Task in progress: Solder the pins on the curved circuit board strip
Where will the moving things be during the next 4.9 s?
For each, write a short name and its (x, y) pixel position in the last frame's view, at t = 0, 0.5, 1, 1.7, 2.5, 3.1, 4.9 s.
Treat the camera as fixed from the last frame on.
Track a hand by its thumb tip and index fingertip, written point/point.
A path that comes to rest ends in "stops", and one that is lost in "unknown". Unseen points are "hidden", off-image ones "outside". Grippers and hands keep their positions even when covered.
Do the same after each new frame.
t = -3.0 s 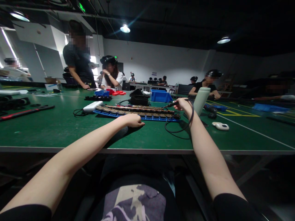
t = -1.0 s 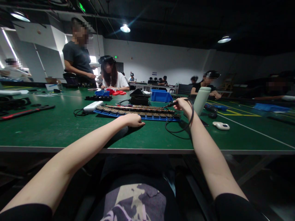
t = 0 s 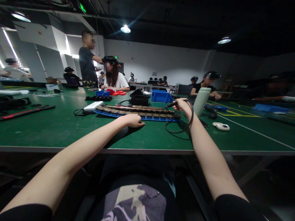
black corded soldering iron: (175, 103) (175, 102) (175, 101) (174, 103) (174, 103) (174, 103) (128, 99)
left hand: (145, 125)/(136, 128) (145, 125)/(136, 128) (145, 125)/(136, 128) (145, 125)/(136, 128) (145, 125)/(136, 128) (145, 125)/(136, 128) (143, 124)/(143, 123)
right hand: (175, 101)/(174, 103) (175, 97)/(174, 101) (176, 95)/(174, 100) (174, 100)/(172, 102) (174, 100)/(172, 102) (173, 100)/(172, 102) (129, 94)/(127, 96)

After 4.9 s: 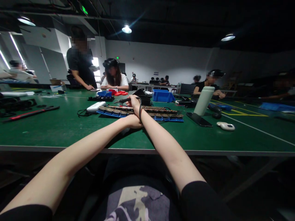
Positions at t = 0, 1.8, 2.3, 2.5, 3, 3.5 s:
right hand: (129, 95)/(128, 97) (125, 100)/(125, 102) (124, 101)/(124, 103) (124, 101)/(124, 103) (124, 101)/(125, 103) (125, 96)/(125, 100)

